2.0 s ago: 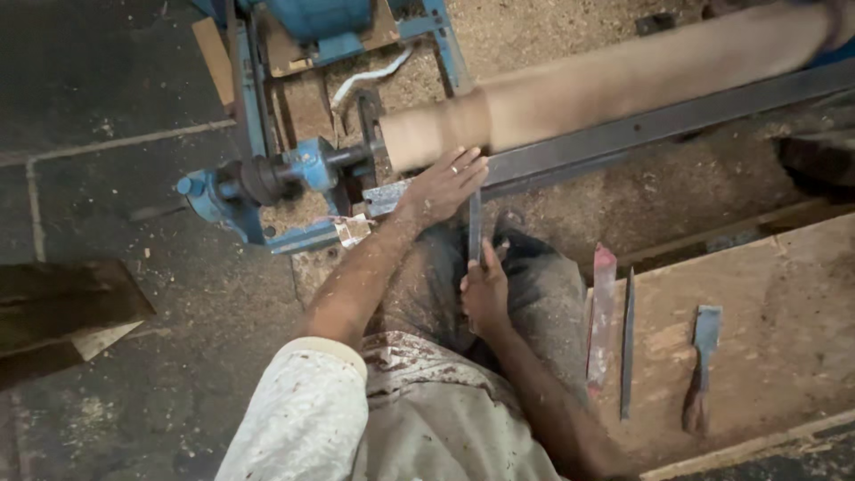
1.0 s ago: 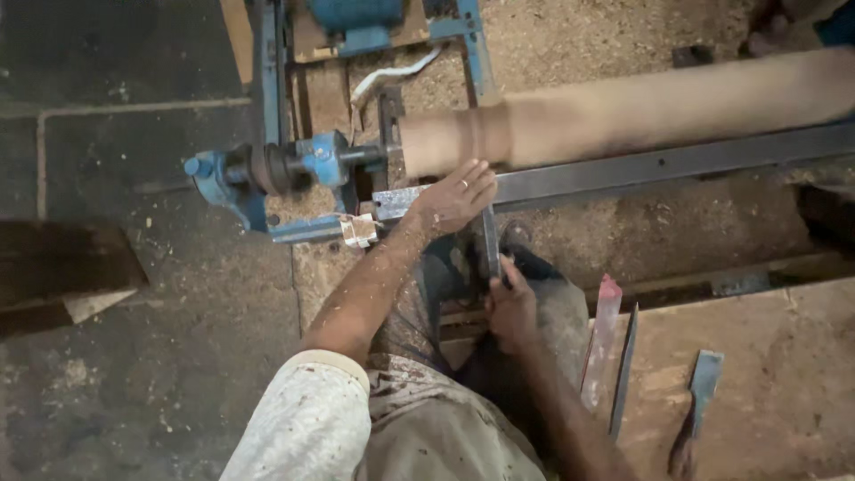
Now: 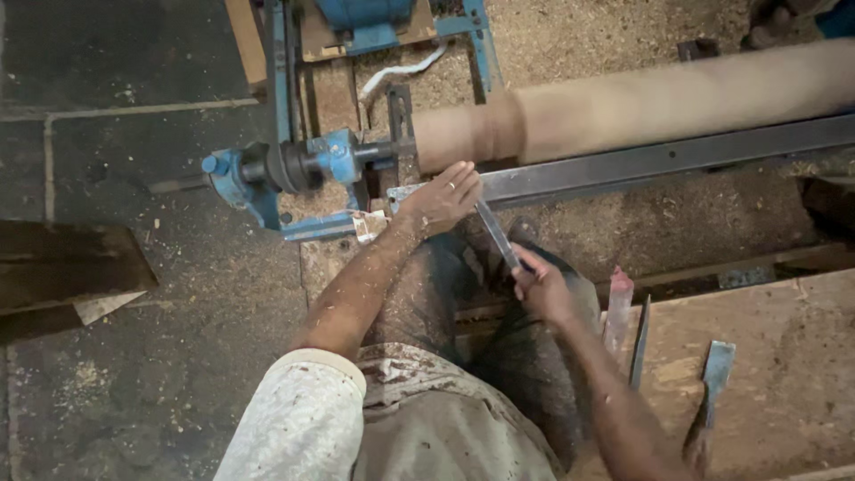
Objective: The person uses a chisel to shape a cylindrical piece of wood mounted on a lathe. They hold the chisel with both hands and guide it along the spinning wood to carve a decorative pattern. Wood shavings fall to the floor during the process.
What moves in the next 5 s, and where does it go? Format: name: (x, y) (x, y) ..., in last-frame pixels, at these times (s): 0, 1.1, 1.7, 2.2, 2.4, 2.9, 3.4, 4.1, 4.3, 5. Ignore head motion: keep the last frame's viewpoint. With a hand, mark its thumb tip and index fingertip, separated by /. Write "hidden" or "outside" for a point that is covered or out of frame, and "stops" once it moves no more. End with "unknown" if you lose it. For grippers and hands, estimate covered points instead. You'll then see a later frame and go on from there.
long steel turning chisel: (500, 239) (483, 245) (487, 241) (469, 246) (466, 244) (479, 248) (487, 236) (467, 243) (475, 244) (477, 248)
right hand: (508, 265)/(503, 240) (487, 278)/(485, 252) (497, 276)/(492, 258) (464, 281)/(472, 259) (458, 275)/(467, 252) (486, 283)/(483, 261) (497, 265)/(491, 245) (468, 272)/(472, 249) (476, 276)/(476, 253) (483, 274)/(480, 254)

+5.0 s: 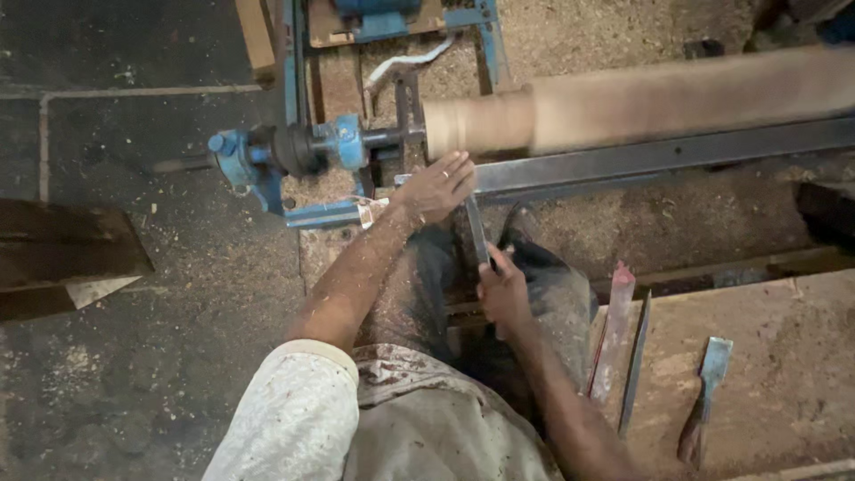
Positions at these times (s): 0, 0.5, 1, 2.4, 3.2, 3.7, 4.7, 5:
long steel turning chisel: (478, 238) (468, 234) (489, 233) (472, 234) (476, 233) (463, 238) (446, 246) (480, 303)
left hand: (463, 189)/(476, 169) (455, 197)/(473, 173) (456, 196)/(462, 173) (450, 196)/(458, 173) (450, 195)/(456, 172) (449, 199)/(461, 176) (396, 259)/(388, 238) (458, 266)/(454, 249)
right hand: (484, 263)/(482, 244) (464, 268)/(472, 242) (501, 258)/(495, 230) (478, 268)/(476, 242) (485, 262)/(481, 240) (461, 270)/(465, 244) (454, 263)/(458, 234) (496, 303)/(482, 274)

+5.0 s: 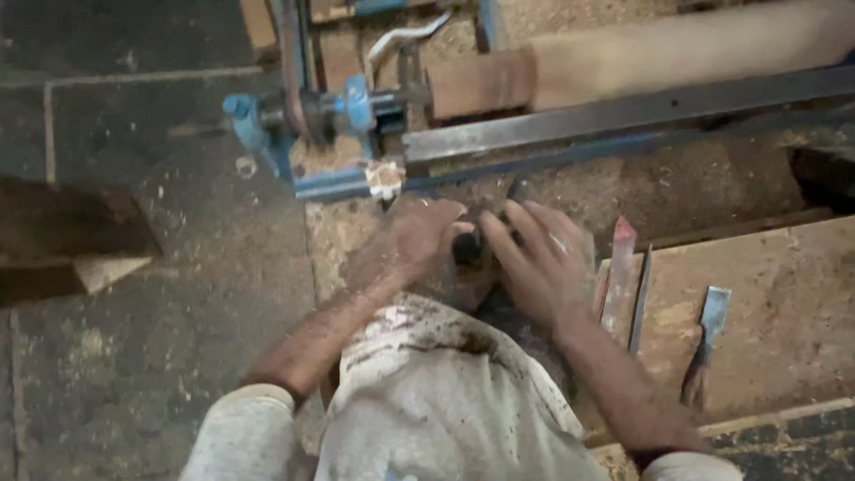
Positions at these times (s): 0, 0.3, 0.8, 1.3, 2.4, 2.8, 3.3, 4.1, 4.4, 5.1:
long steel turning chisel: (486, 251) (478, 208) (472, 218) (481, 214) (466, 216) (478, 216) (490, 207) (461, 216) (466, 215) (477, 209)
left hand: (464, 231)/(460, 216) (477, 220)/(474, 234) (459, 180)/(474, 161) (457, 180)/(466, 157) (457, 176)/(480, 153) (460, 175)/(473, 151) (461, 169)/(466, 149) (448, 174)/(461, 154) (449, 177)/(461, 156) (450, 171)/(460, 148)
right hand: (502, 256)/(489, 219) (481, 253)/(475, 243) (471, 246)/(479, 226) (487, 241)/(486, 218) (462, 238)/(469, 220) (479, 242)/(484, 220) (499, 234)/(497, 211) (459, 248)/(464, 228) (469, 247)/(469, 222) (488, 240)/(487, 221)

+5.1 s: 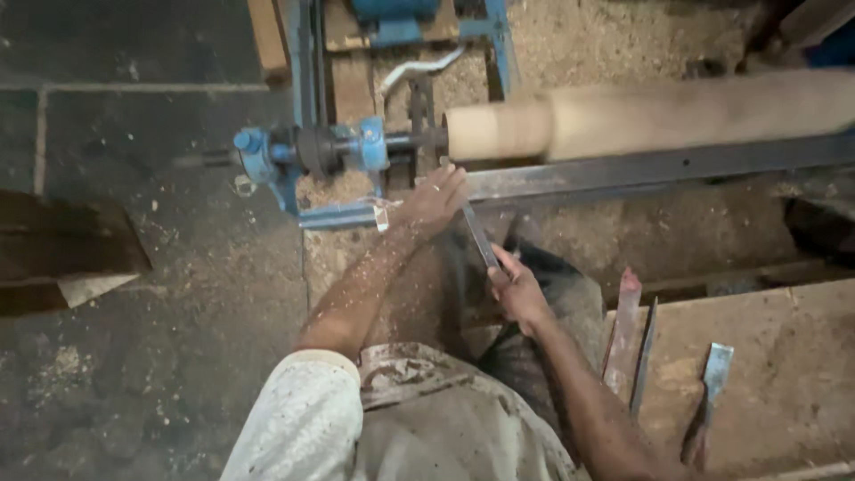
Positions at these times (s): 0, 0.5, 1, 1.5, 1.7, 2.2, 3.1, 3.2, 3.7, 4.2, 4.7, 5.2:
long steel turning chisel: (481, 240) (464, 249) (475, 244) (476, 237) (477, 238) (468, 247) (474, 240) (473, 241) (476, 237) (478, 235) (468, 247) (475, 241)
right hand: (492, 274)/(491, 251) (464, 278)/(469, 254) (479, 272)/(480, 246) (483, 265)/(482, 239) (483, 264)/(481, 238) (467, 275)/(474, 250) (478, 270)/(477, 240) (480, 272)/(479, 242) (485, 265)/(482, 237) (482, 258)/(477, 233) (467, 265)/(473, 243) (477, 267)/(477, 242)

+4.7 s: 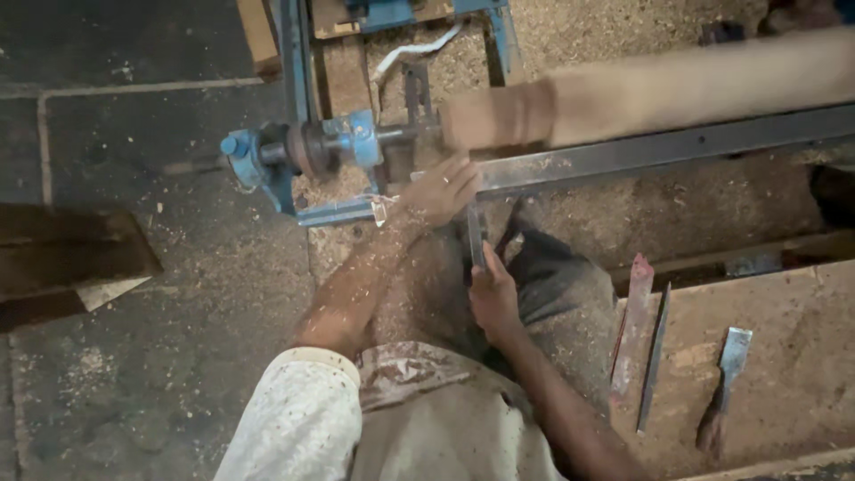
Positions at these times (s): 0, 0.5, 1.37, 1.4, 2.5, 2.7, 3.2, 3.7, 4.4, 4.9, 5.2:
long steel turning chisel: (476, 240) (483, 235) (483, 229) (483, 230) (485, 228) (486, 228) (487, 228) (516, 232) (471, 247) stops
left hand: (466, 195)/(476, 172) (462, 196)/(474, 172) (461, 191)/(473, 168) (459, 195)/(472, 170) (457, 195)/(469, 170) (457, 198)/(468, 172) (453, 193)/(462, 168) (355, 293)/(347, 262) (462, 211)/(480, 190) (461, 210)/(474, 187) (458, 209)/(474, 185)
right hand: (475, 259)/(481, 237) (485, 261)/(485, 235) (488, 262)/(484, 234) (488, 261)/(484, 233) (493, 257)/(490, 234) (495, 257)/(490, 233) (497, 253)/(497, 230) (507, 259)/(517, 236) (466, 281)/(480, 253) (470, 279)/(479, 252) (475, 277)/(484, 250)

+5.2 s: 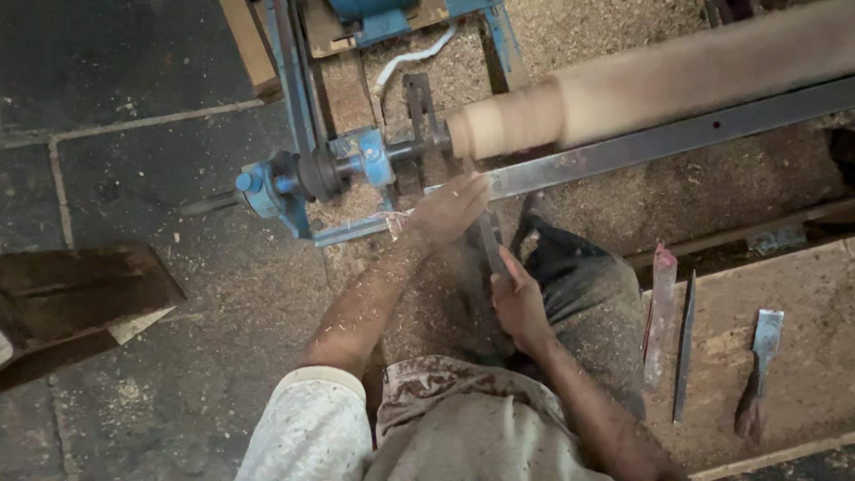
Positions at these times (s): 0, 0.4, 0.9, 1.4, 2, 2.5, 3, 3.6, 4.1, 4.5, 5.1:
right hand: (495, 279)/(501, 251) (500, 273)/(502, 246) (503, 268)/(504, 241) (504, 267)/(504, 239) (510, 260)/(506, 233) (484, 282)/(493, 257) (488, 281)/(498, 254) (494, 274)/(499, 247) (501, 271)/(504, 246) (504, 267)/(505, 240) (506, 260)/(505, 232)

